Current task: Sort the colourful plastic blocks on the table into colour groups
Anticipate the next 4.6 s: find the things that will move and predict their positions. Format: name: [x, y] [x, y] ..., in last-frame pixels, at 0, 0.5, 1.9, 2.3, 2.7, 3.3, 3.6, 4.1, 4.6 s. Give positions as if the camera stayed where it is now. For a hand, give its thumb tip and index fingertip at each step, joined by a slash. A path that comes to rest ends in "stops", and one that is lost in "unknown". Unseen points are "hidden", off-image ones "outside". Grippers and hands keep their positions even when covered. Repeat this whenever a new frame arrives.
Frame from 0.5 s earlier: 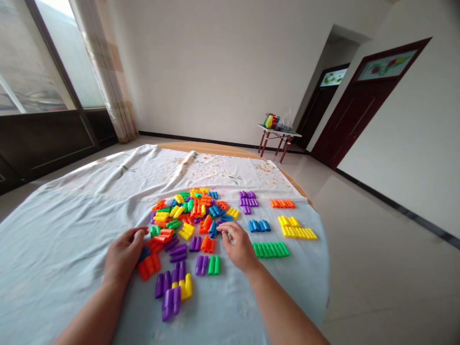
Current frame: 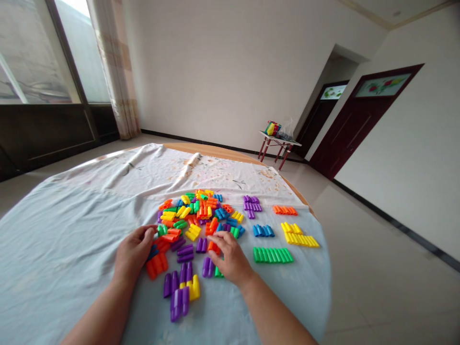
purple two-tube block: [208, 267] [208, 267] [220, 245] [260, 210] [258, 213] stops
right hand: [212, 252]/[208, 237] [213, 261]/[211, 247] [221, 256]/[220, 234] [262, 216]/[258, 204] [263, 219]/[257, 208] [262, 219]/[257, 214] [261, 217]/[257, 212] [215, 249]/[211, 246] [218, 280]/[214, 254]

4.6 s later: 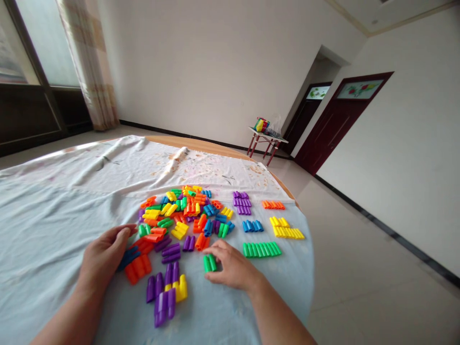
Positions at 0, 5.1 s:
green two-tube block: [210, 263] [254, 268]
right hand: [207, 279]/[202, 253] [279, 255]/[277, 243]

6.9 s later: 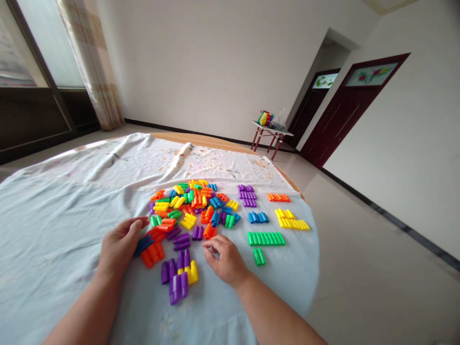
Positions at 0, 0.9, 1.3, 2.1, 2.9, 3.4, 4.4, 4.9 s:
purple three-tube block: [178, 287] [173, 279] [190, 258] [202, 249] stops
right hand: [207, 250]/[202, 247] [185, 283]/[184, 258] [187, 276]/[192, 246] [196, 262]/[201, 237] [197, 260]/[200, 241] [199, 263]/[200, 244] [193, 270]/[204, 242] [198, 266]/[203, 241]

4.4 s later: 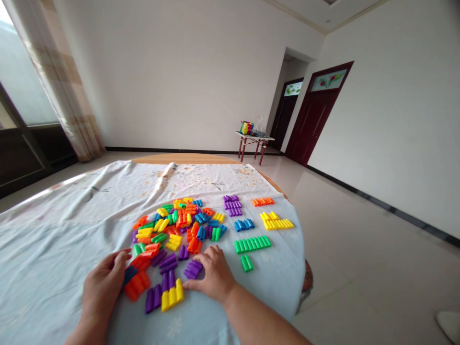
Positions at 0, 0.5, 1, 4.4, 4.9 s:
purple three-tube block: [193, 269] [193, 267] [195, 264] [244, 196] [239, 197]
right hand: [182, 291]/[193, 261] [188, 286]/[191, 260] [192, 279]/[192, 257] [243, 201]/[245, 196] [240, 197]/[242, 196]

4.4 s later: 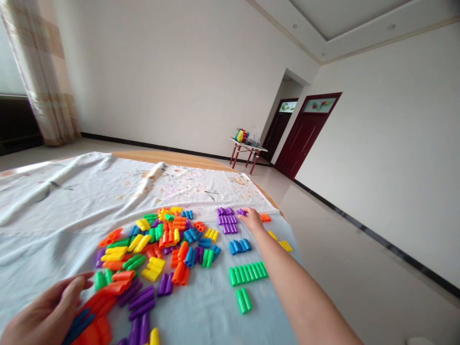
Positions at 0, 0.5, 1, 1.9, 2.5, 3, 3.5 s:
yellow three-tube block: [153, 338] [153, 338] [153, 338] [153, 338] [153, 338] outside outside
purple three-tube block: [142, 302] [142, 302] [142, 302] [142, 302] [155, 305] [156, 313] [156, 313]
right hand: [240, 216]/[241, 211] [235, 211]/[237, 209] [238, 206]/[233, 199] [157, 311]/[142, 298] [161, 317]/[154, 299] outside/[141, 338] outside

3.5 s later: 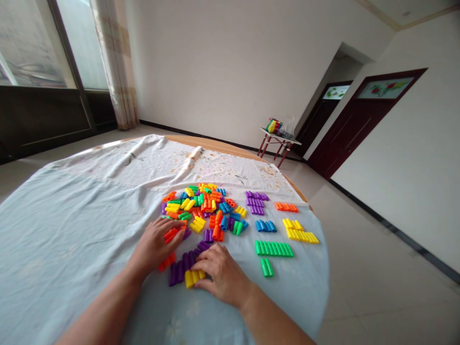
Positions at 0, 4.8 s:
yellow three-tube block: [195, 277] [294, 229]
right hand: [193, 288]/[189, 270] [305, 236]/[296, 221]

